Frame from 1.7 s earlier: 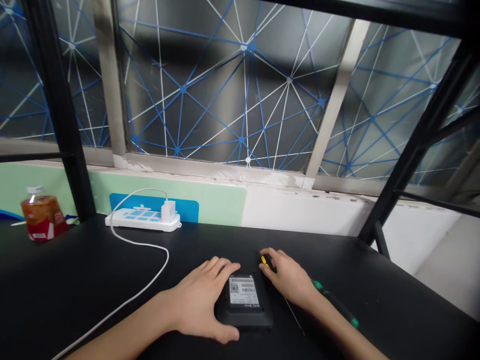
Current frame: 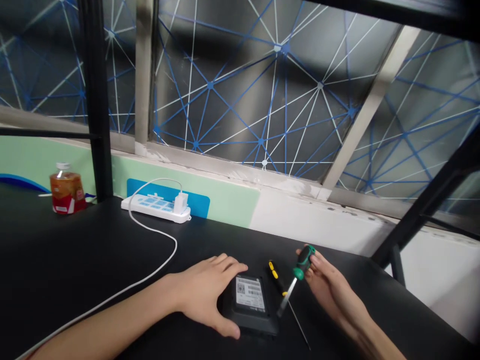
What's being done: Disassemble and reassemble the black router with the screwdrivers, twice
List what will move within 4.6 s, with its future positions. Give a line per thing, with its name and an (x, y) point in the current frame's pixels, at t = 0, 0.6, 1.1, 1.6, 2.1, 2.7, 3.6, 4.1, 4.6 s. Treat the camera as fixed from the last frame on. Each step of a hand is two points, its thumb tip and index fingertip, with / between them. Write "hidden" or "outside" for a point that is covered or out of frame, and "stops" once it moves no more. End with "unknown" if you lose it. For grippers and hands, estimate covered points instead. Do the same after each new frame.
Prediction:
green and black screwdriver: (299, 271) (300, 274) (305, 275) (308, 278) (312, 284) (326, 325) (322, 327) stops
right hand: (312, 254)/(303, 247) (311, 255)/(305, 242) (319, 256)/(314, 244) (320, 262)/(320, 249) (331, 277)/(333, 263) (347, 338)/(353, 329) unknown

